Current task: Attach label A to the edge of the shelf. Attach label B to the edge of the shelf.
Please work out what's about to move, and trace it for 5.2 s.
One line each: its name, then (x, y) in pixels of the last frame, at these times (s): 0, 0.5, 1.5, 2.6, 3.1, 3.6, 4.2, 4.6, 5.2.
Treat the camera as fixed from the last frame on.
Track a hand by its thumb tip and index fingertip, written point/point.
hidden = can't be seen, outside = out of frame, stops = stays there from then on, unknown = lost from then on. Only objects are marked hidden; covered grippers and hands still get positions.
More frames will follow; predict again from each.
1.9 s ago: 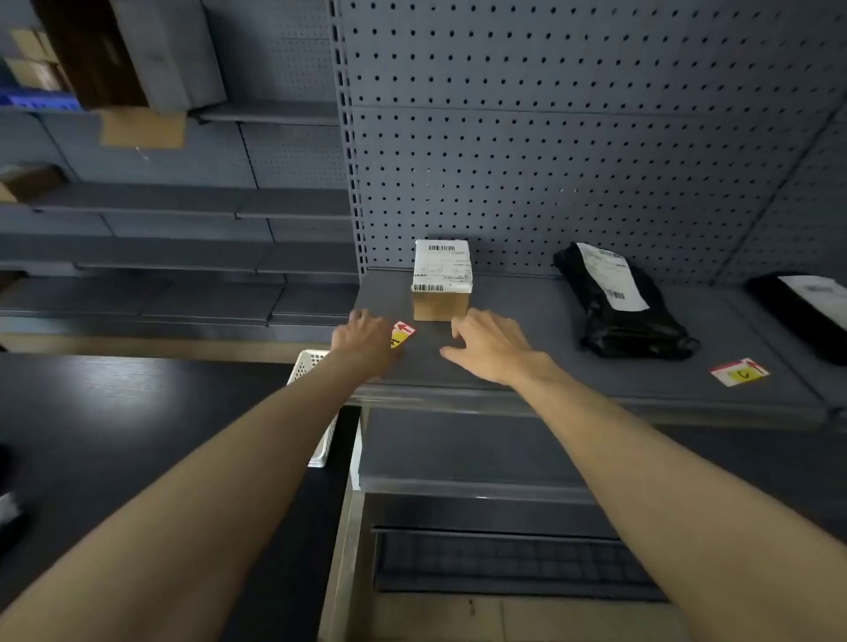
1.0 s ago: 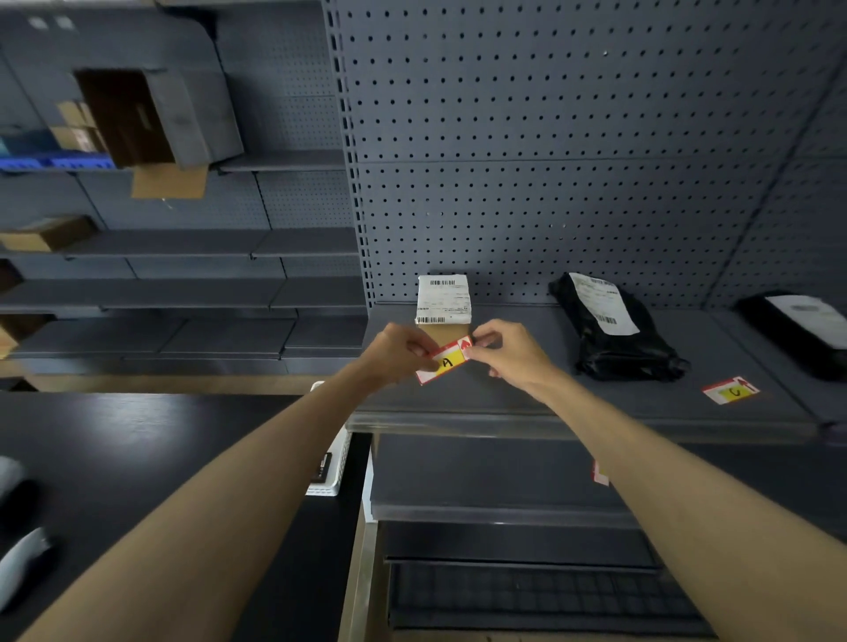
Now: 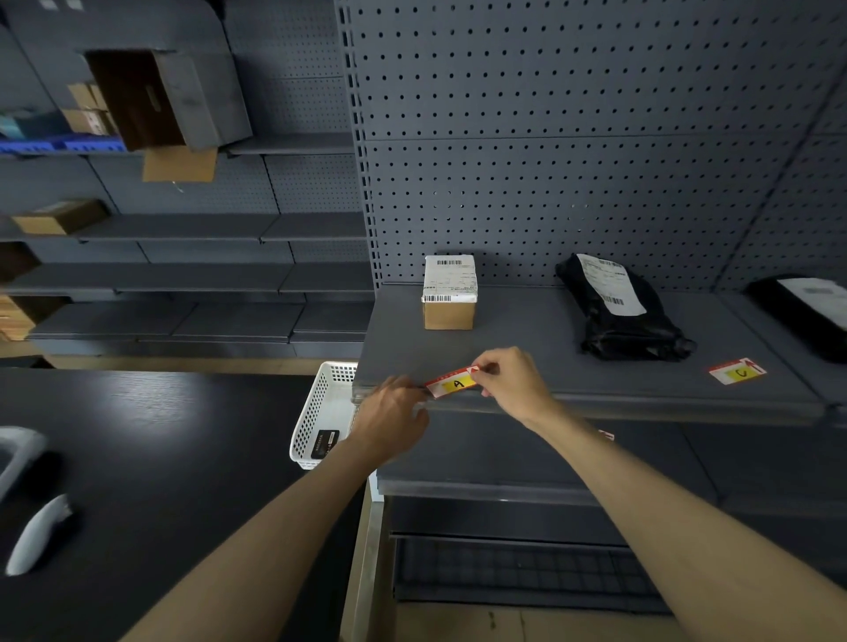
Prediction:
red and yellow label B: (606, 436) (606, 436) (606, 436) (607, 443) (652, 459) (715, 413) (689, 393) (674, 402) (682, 395)
left hand: (422, 405)/(432, 393) (424, 402)/(428, 396) (740, 383)/(706, 390) (609, 455)/(579, 435) (637, 466)/(641, 458) (692, 420)/(685, 405) (641, 415)/(643, 401) (641, 415)/(647, 396) (684, 382)/(671, 375)
right hand: (474, 370)/(472, 370) (468, 378)/(466, 389) (795, 394)/(812, 404) (639, 453)/(650, 458) (671, 459)/(675, 464) (751, 403)/(744, 407) (717, 380)/(708, 383) (694, 380)/(684, 388) (730, 363)/(723, 356)

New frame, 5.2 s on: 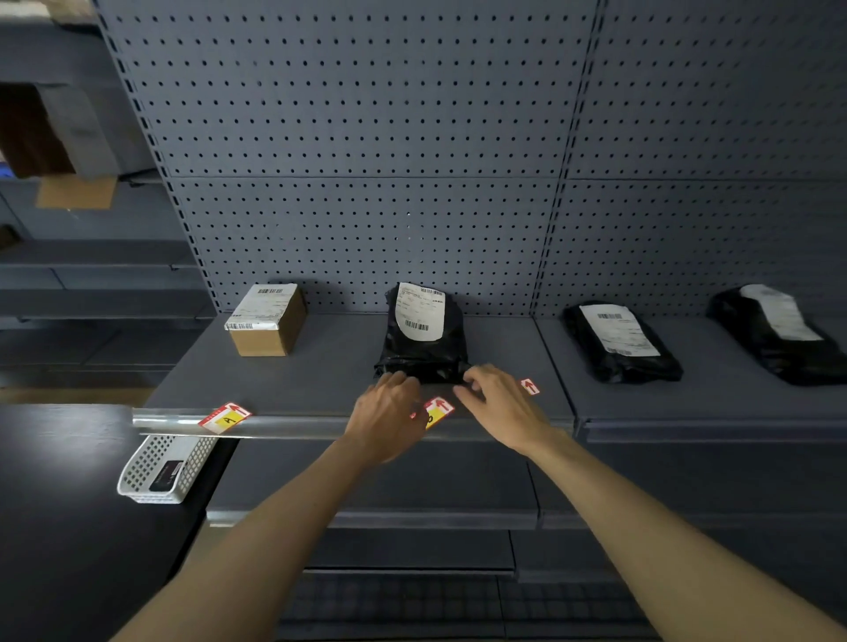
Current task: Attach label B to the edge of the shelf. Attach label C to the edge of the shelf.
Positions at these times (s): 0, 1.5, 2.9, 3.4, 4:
red and yellow label C: (528, 387) (588, 381) (683, 412) (672, 414) (661, 422)
left hand: (421, 404)/(417, 397) (569, 382)/(573, 382) (654, 451)/(655, 424) (657, 448)/(655, 419) (659, 439)/(654, 417)
right hand: (456, 385)/(464, 378) (611, 376)/(607, 377) (720, 404)/(712, 407) (708, 404)/(698, 407) (699, 405)/(686, 392)

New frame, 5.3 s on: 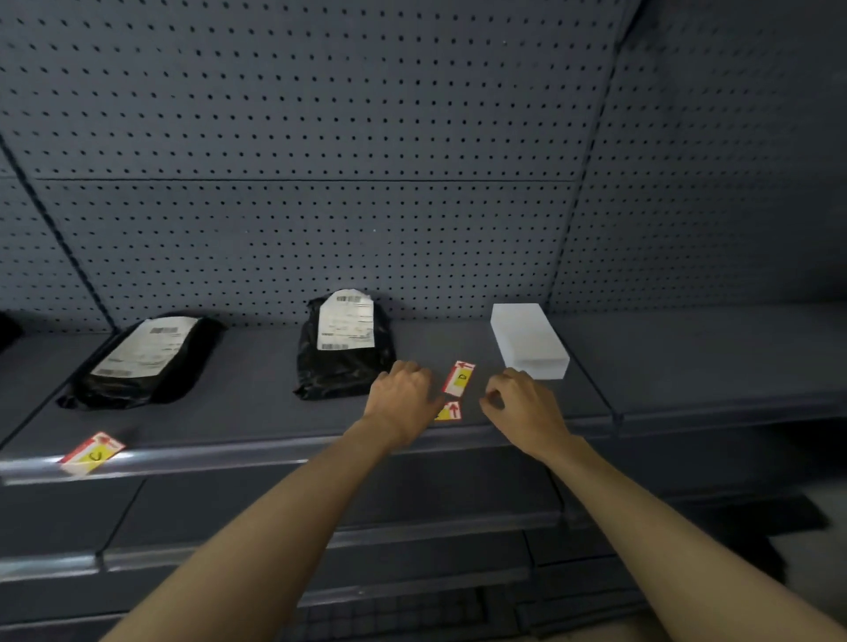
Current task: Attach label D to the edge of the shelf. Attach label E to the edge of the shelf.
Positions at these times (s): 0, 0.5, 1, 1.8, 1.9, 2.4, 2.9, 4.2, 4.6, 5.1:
red and yellow label D: (459, 379) (461, 374) (449, 371) (348, 423) (348, 427) (342, 432) (336, 441) hidden (335, 436) (335, 436)
red and yellow label E: (446, 412) (446, 412) (446, 412) (446, 412) (446, 412) (446, 412) (446, 412) (437, 409) (474, 400) (586, 403)
left hand: (446, 393)/(425, 385) (467, 376)/(438, 363) (440, 371)/(440, 370) (298, 467)/(307, 443) (301, 474)/(311, 440) (306, 463)/(312, 435) (301, 469)/(310, 445) (425, 405)/(414, 383) (451, 385)/(455, 390) (540, 426)/(532, 418)
right hand: (483, 397)/(492, 400) (479, 373)/(483, 370) (458, 366)/(457, 348) (364, 411)/(359, 416) (363, 417)/(358, 422) (354, 418)/(350, 423) (343, 423)/(339, 431) (448, 410)/(456, 398) (489, 389)/(489, 386) (602, 394)/(597, 394)

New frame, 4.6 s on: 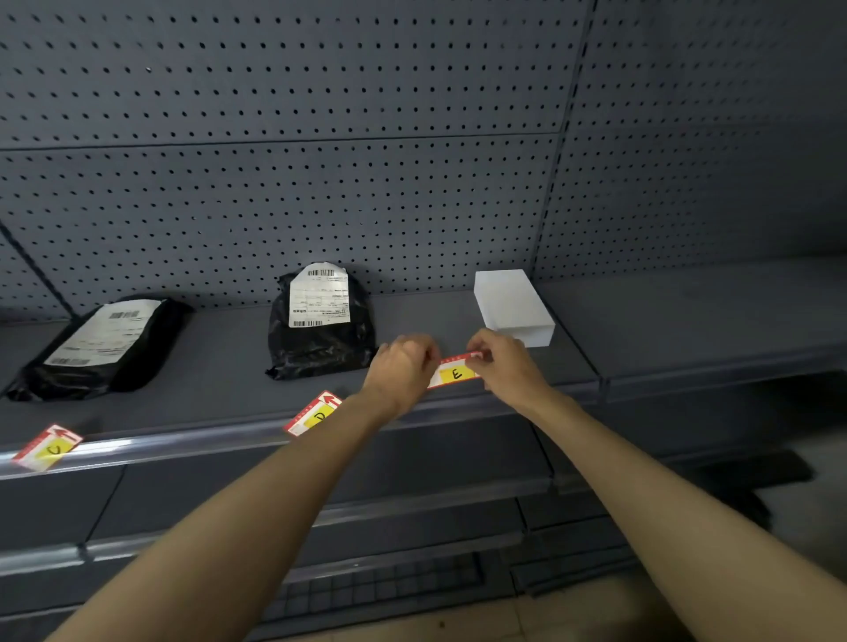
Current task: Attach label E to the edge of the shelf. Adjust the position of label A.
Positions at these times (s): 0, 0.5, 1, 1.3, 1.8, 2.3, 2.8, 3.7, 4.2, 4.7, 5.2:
red and yellow label E: (454, 371) (573, 368) (589, 377) (595, 376) (590, 378) (590, 379) (590, 379) (579, 394) (552, 402) hidden hidden
left hand: (430, 356)/(434, 362) (524, 394)/(516, 387) (539, 412)/(528, 394) (540, 416)/(534, 389) (540, 416)/(533, 395) (532, 430)/(529, 395) (534, 419)/(531, 390) (509, 402)/(500, 389) (207, 422)/(194, 411) outside outside
right hand: (470, 358)/(470, 355) (587, 358)/(582, 358) (596, 365)/(592, 367) (599, 365)/(596, 368) (590, 367)/(588, 368) (586, 368)/(584, 369) (583, 365)/(581, 368) (553, 368)/(555, 352) (279, 402)/(306, 397) outside outside

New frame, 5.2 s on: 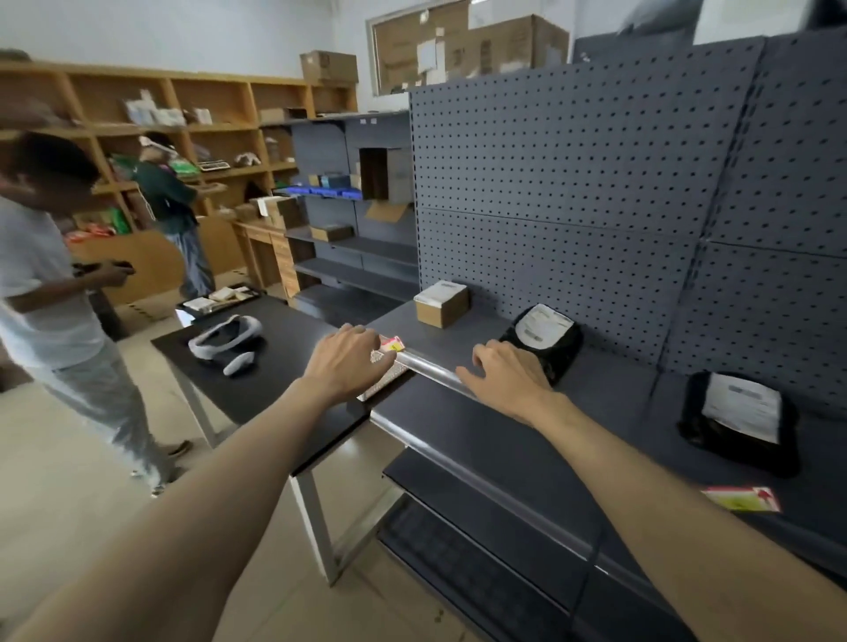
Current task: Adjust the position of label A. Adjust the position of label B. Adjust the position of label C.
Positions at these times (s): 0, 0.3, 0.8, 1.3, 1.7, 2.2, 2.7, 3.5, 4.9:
left hand: (393, 349)/(374, 354) (346, 319)/(334, 323) (361, 328)/(364, 322) (382, 339)/(381, 339) (383, 336)/(382, 339) (386, 339)/(390, 337) (452, 355)/(455, 351) (485, 386)/(483, 387) (604, 416)/(596, 413)
right hand: (458, 364)/(482, 370) (395, 330)/(415, 336) (383, 332)/(397, 329) (392, 332)/(395, 335) (396, 337)/(398, 342) (400, 341)/(407, 342) (476, 362)/(486, 360) (512, 379)/(515, 382) (674, 456)/(694, 458)

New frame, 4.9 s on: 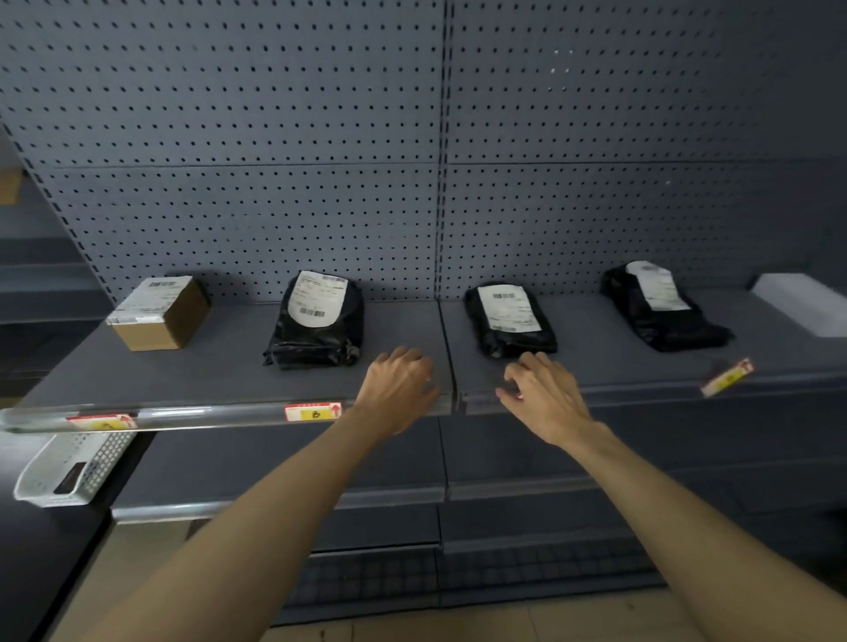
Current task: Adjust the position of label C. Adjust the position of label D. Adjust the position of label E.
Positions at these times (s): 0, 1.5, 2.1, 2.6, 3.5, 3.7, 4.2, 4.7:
red and yellow label C: hidden (539, 404) (517, 403) stops
red and yellow label D: (727, 379) (727, 379) (727, 379) (747, 379) (735, 390) stops
left hand: (431, 379)/(421, 378) (525, 394)/(524, 390) (664, 354)/(638, 357) (733, 376)/(715, 371) (702, 385)/(703, 383) (739, 367)/(721, 366) outside outside
right hand: (499, 386)/(510, 378) (569, 391)/(570, 390) (725, 351)/(730, 351) (770, 362)/(761, 357) (756, 376)/(750, 380) (781, 373)/(774, 365) outside outside

